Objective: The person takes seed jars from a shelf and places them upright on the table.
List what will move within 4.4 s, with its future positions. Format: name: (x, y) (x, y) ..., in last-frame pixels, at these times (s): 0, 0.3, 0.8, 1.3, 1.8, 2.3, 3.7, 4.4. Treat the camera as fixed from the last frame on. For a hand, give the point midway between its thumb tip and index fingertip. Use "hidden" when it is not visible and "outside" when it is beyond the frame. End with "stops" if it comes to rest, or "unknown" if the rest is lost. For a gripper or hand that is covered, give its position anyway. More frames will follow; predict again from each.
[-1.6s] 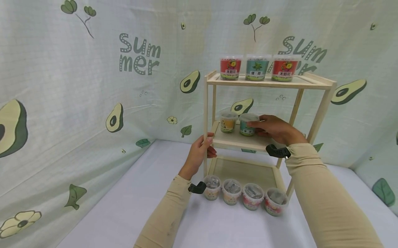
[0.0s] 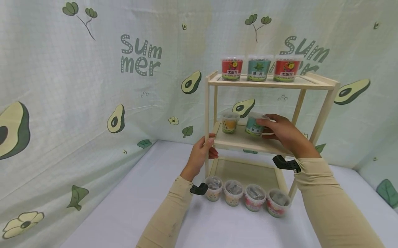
teal-labeled seed jar: (255, 124) (257, 123) (260, 125) (265, 129) (268, 135) (264, 143) (242, 170) (227, 181)
right hand: (263, 116) (265, 116) (270, 119) (276, 122) (280, 130) (275, 138) (249, 165) (231, 176)

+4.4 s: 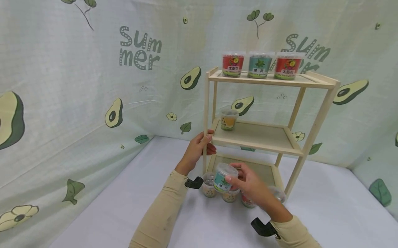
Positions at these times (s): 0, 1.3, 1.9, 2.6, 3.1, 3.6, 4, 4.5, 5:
teal-labeled seed jar: (225, 178) (209, 202) (208, 201) stops
right hand: (230, 173) (211, 198) (211, 199) (209, 200) (209, 200) (208, 200) (208, 199) (214, 193) (220, 189)

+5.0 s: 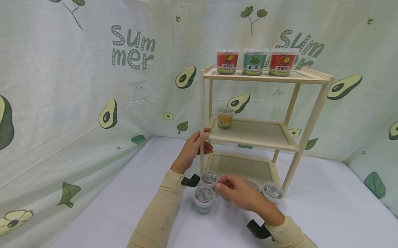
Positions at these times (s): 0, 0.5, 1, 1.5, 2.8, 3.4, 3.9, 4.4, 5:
yellow-labeled seed jar: (225, 118) (225, 118) (225, 118) (225, 118) (224, 119) (229, 117) (237, 116) (242, 117) (245, 117)
right hand: (218, 188) (227, 169) (235, 133) (239, 116) (228, 112) (233, 110) (241, 110) (247, 109) (250, 112)

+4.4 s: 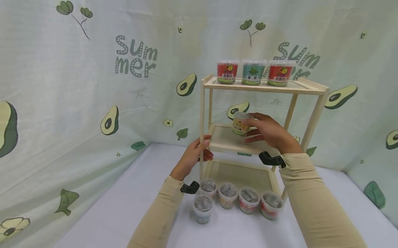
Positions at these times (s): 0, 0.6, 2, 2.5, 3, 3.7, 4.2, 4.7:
yellow-labeled seed jar: (241, 124) (245, 124) (245, 144) (243, 155) (241, 163) (234, 186) (232, 197) (233, 202)
right hand: (246, 116) (249, 120) (251, 140) (250, 150) (247, 158) (239, 180) (237, 190) (236, 199)

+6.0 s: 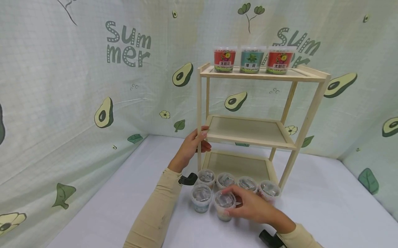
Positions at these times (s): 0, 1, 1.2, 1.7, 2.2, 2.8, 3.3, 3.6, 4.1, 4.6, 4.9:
right hand: (225, 206) (228, 211) (228, 211) (236, 201) (251, 185) (261, 177) (273, 169) (288, 159) (304, 128) (320, 91) (330, 53)

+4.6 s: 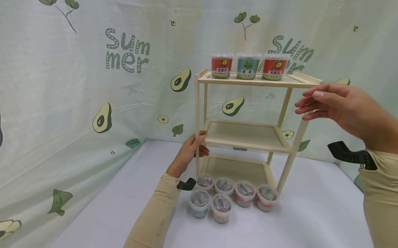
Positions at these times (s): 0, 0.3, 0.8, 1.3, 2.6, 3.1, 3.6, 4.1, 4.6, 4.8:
red-labeled seed jar: (274, 68) (274, 68) (274, 68) (274, 68) (274, 68) (280, 67) (285, 64) (284, 69) (290, 67) (293, 65)
right hand: (313, 96) (322, 61) (306, 49) (291, 48) (277, 60) (280, 60) (287, 57) (288, 62) (292, 57) (296, 55)

